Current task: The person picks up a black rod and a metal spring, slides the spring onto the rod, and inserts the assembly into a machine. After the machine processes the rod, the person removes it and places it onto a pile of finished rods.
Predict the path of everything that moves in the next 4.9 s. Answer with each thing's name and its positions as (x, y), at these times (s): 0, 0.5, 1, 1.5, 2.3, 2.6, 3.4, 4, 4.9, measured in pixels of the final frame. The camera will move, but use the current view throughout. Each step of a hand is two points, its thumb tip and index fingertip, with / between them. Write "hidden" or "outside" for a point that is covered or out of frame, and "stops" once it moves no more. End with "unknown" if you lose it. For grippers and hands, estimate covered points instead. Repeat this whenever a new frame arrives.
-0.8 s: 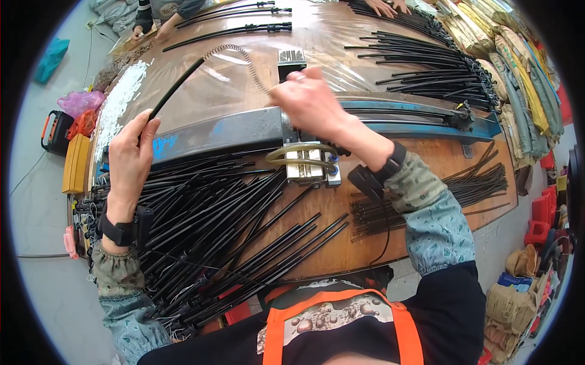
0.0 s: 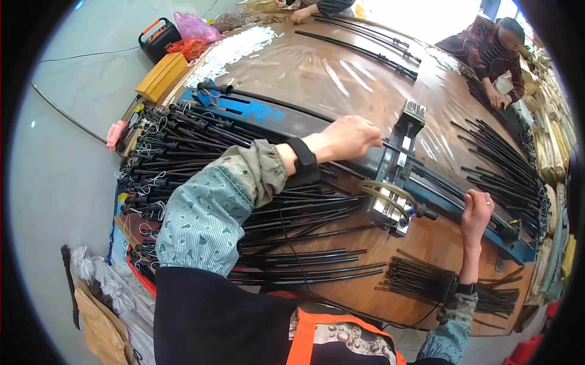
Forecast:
black rod with end fitting: (297, 109) (301, 112) (302, 110) (307, 83) (324, 72) stops
black rod with end fitting: hidden hidden hidden hidden hidden (259, 146) (293, 201) (440, 207) (460, 214)
long metal coil spring: hidden hidden hidden hidden hidden hidden (460, 282) (490, 282) (499, 291)
left hand: (375, 143)/(368, 139) (378, 144)/(372, 141) (380, 142)/(372, 139) (322, 108)/(317, 102) (307, 165)/(305, 156) (320, 179)/(320, 171) (392, 262)/(378, 252) (446, 224)/(465, 228) (455, 233)/(477, 233)
right hand: (468, 193)/(469, 193) (459, 207)/(463, 195) (424, 218)/(428, 207) (399, 248)/(408, 247) (406, 239)/(410, 247) (408, 242)/(413, 248) (405, 267)/(409, 259) (469, 254)/(488, 242) (502, 282)/(505, 283)

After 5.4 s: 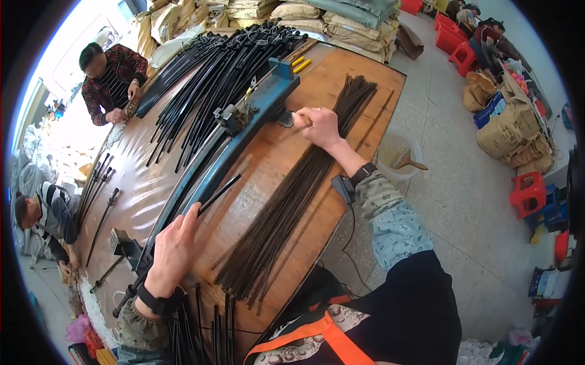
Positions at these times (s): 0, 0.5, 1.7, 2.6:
black rod with end fitting: (174, 235) (166, 251) (131, 337) (94, 321)
long metal coil spring: (292, 132) (278, 151) (181, 250) (107, 217)
left hand: (203, 227)/(203, 205) (194, 240)/(195, 218) (150, 308)/(146, 287) (101, 320)/(92, 309)
right hand: (287, 120)/(290, 121) (257, 164)/(259, 164) (186, 240)/(183, 235) (135, 245)/(139, 243)

